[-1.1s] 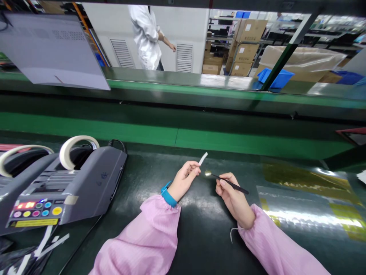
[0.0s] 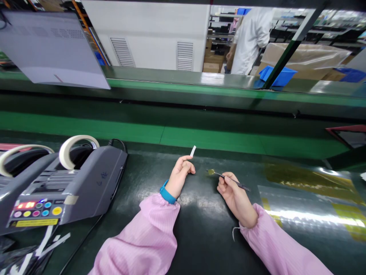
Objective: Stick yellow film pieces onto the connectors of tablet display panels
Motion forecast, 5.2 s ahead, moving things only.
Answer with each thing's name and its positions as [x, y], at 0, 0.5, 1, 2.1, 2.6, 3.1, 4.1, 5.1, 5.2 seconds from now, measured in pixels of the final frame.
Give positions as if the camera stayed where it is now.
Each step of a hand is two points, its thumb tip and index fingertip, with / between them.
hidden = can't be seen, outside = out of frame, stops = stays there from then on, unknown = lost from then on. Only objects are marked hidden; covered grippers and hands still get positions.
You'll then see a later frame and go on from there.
white tape strip: [193, 151] [194, 152] [194, 152] [194, 152] [193, 150] [193, 148] [173, 147] [156, 142] [157, 150]
black tweezers: [232, 181] [227, 174] [228, 178] [232, 189] [244, 182] [315, 139] [218, 163] [235, 219] [231, 223]
small yellow film piece: [210, 173] [213, 167] [208, 168] [208, 170] [216, 162] [322, 128] hidden [206, 205] [203, 207]
tablet display panel: [352, 137] [352, 137] [352, 137] [352, 137] [352, 137] [322, 132] [226, 151] [190, 177] [189, 177]
red bubble wrap bag: [341, 131] [341, 131] [341, 131] [341, 131] [341, 131] [325, 126] [231, 143] [206, 186] [203, 186]
left hand: [191, 163]/[191, 159] [192, 163]/[192, 159] [193, 164]/[192, 159] [192, 163]/[192, 159] [191, 161]/[191, 157] [191, 159]/[189, 156] [190, 163]/[178, 149] [171, 165]/[164, 150] [170, 175]/[164, 158]
right hand: [225, 177]/[224, 177] [234, 171]/[225, 171] [229, 174]/[229, 179] [227, 186]/[222, 179] [242, 176]/[232, 174] [314, 148]/[304, 150] [215, 166]/[214, 172] [234, 215]/[230, 218] [227, 219]/[226, 220]

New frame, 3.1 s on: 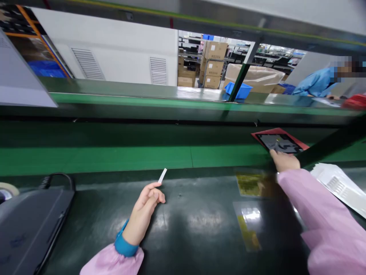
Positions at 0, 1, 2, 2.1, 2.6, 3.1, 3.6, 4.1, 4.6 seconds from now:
white tape strip: [162, 176] [137, 177] [114, 176] [112, 188] [145, 227] [144, 226] [148, 224] [152, 226] [159, 229]
black tweezers: [276, 148] [190, 190] [212, 266] [209, 271] outside stops
small yellow film piece: [278, 138] hidden [182, 248] [179, 250] [165, 254] [160, 254] stops
tablet display panel: [278, 143] [193, 181] [159, 214] [157, 217] [158, 210] [162, 208] stops
red bubble wrap bag: [280, 137] [203, 167] [187, 217] [184, 218] [182, 213] stops
left hand: [158, 191]/[160, 185] [157, 197]/[147, 177] [137, 202]/[126, 184] [134, 217]/[123, 197] [139, 258]/[150, 250] [138, 256]/[151, 244] [138, 255]/[150, 246] [140, 258]/[151, 249] [141, 262]/[152, 255]
right hand: [277, 156]/[269, 159] [187, 195]/[187, 203] [211, 260]/[206, 264] [204, 265]/[204, 267] outside outside outside stops

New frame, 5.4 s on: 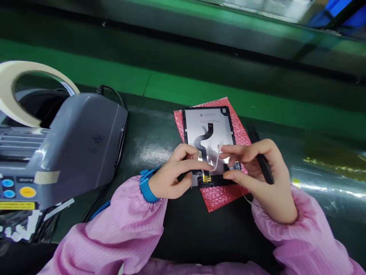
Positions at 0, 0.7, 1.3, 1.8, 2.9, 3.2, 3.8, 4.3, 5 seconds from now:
white tape strip: [218, 157] [215, 137] [197, 145] [196, 144] [200, 141] [199, 139] [203, 134] hidden hidden
black tweezers: [263, 165] [251, 138] [220, 144] [219, 144] [243, 139] [253, 150] [257, 136] [299, 170] [360, 218]
small yellow film piece: [207, 179] [207, 179] [207, 179] [207, 179] [207, 179] [208, 178] [215, 173] [234, 89] [234, 89]
tablet display panel: [210, 145] [211, 147] [209, 146] [209, 146] [209, 146] [210, 146] [216, 137] [248, 76] [248, 76]
red bubble wrap bag: [218, 154] [218, 154] [218, 154] [218, 154] [218, 154] [218, 154] [220, 151] [254, 92] [261, 85]
left hand: [190, 171]/[212, 171] [183, 158]/[191, 134] [183, 157]/[201, 157] [184, 157]/[201, 156] [193, 169]/[207, 174] [194, 174]/[211, 182] [194, 180]/[207, 173] [187, 169]/[200, 166] [241, 179]/[253, 183]
right hand: [225, 175]/[248, 165] [216, 139]/[244, 140] [199, 146]/[216, 146] [199, 146]/[216, 147] [221, 145]/[228, 153] [240, 146]/[250, 150] [236, 135]/[254, 133] [273, 100]/[294, 100] [365, 210]/[333, 198]

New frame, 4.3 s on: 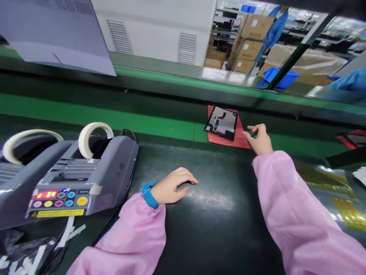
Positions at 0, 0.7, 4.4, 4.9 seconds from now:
black tweezers: [271, 182] [333, 222] hidden hidden
red bubble wrap bag: [229, 129] [148, 130] stops
left hand: [188, 188]/[198, 185] [232, 195]/[243, 198] unknown
right hand: [243, 133]/[255, 133] [331, 212]/[311, 207] unknown

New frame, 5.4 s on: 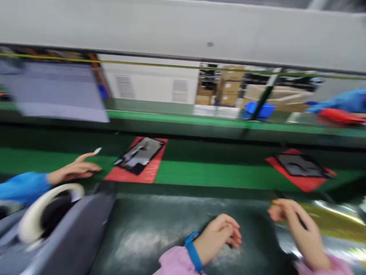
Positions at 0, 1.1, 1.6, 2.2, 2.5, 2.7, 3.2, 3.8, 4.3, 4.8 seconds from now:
black tweezers: hidden [226, 172] [251, 252] outside outside outside outside stops
small yellow film piece: hidden hidden hidden [248, 264] outside outside outside outside stops
tablet display panel: [300, 165] [242, 172] [214, 189] [221, 239] [220, 244] stops
red bubble wrap bag: [301, 173] [239, 170] [210, 192] [218, 247] [216, 251] [206, 241] stops
left hand: [241, 224]/[244, 228] [228, 215]/[220, 194] [208, 194]/[206, 193] [199, 218]/[189, 198] [191, 239]/[182, 212] [199, 270]/[216, 255] outside outside outside outside

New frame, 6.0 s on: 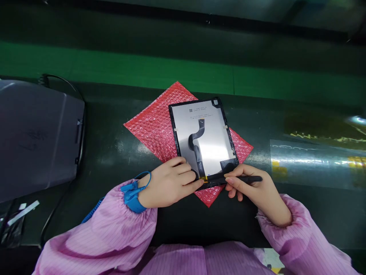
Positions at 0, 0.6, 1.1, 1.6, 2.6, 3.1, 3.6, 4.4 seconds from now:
black tweezers: [237, 180] [262, 168] [265, 173] [268, 180] [213, 136] [202, 131] stops
small yellow film piece: [204, 180] [204, 180] [202, 188] [202, 188] [202, 188] [202, 188] hidden hidden
white tape strip: hidden hidden hidden [45, 217] [199, 153] [190, 153] stops
left hand: [193, 181]/[203, 183] [197, 190]/[209, 188] [6, 253]/[41, 223] [47, 228]/[62, 229] [209, 193]/[207, 178] [206, 186]/[204, 175] [211, 187]/[205, 175] [211, 184]/[204, 175]
right hand: [225, 180]/[227, 182] [262, 161]/[262, 171] unknown

